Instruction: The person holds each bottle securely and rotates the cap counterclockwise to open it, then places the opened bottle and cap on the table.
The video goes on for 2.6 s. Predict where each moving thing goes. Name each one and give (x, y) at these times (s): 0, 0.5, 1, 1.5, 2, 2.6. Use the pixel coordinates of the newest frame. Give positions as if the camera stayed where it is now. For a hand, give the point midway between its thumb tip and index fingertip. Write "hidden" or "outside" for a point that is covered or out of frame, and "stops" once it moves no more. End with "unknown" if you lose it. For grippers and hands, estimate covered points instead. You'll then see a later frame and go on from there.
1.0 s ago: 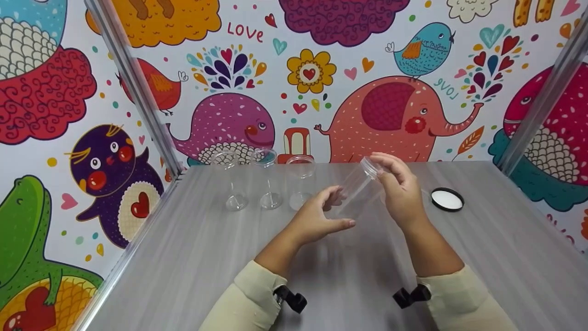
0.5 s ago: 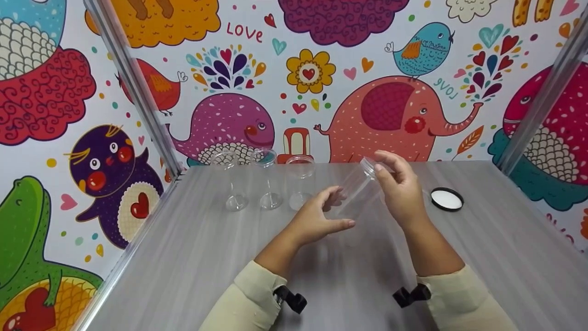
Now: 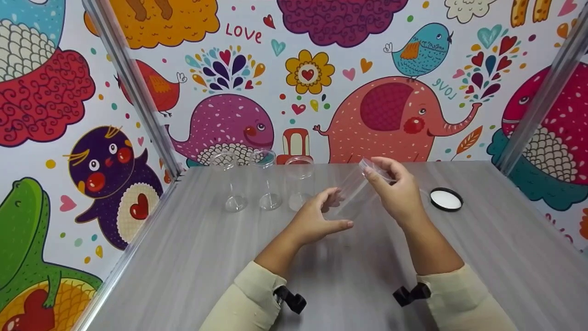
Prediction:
clear plastic bottle: (352, 195) (349, 194) (342, 191) (343, 183) (340, 182) (340, 179)
clear plastic cap: (371, 168) (378, 166) (393, 170) (415, 183) (421, 199) (427, 216)
left hand: (346, 210) (344, 208) (340, 205) (342, 198) (338, 196) (333, 195)
right hand: (369, 169) (381, 165) (392, 167) (418, 179) unknown

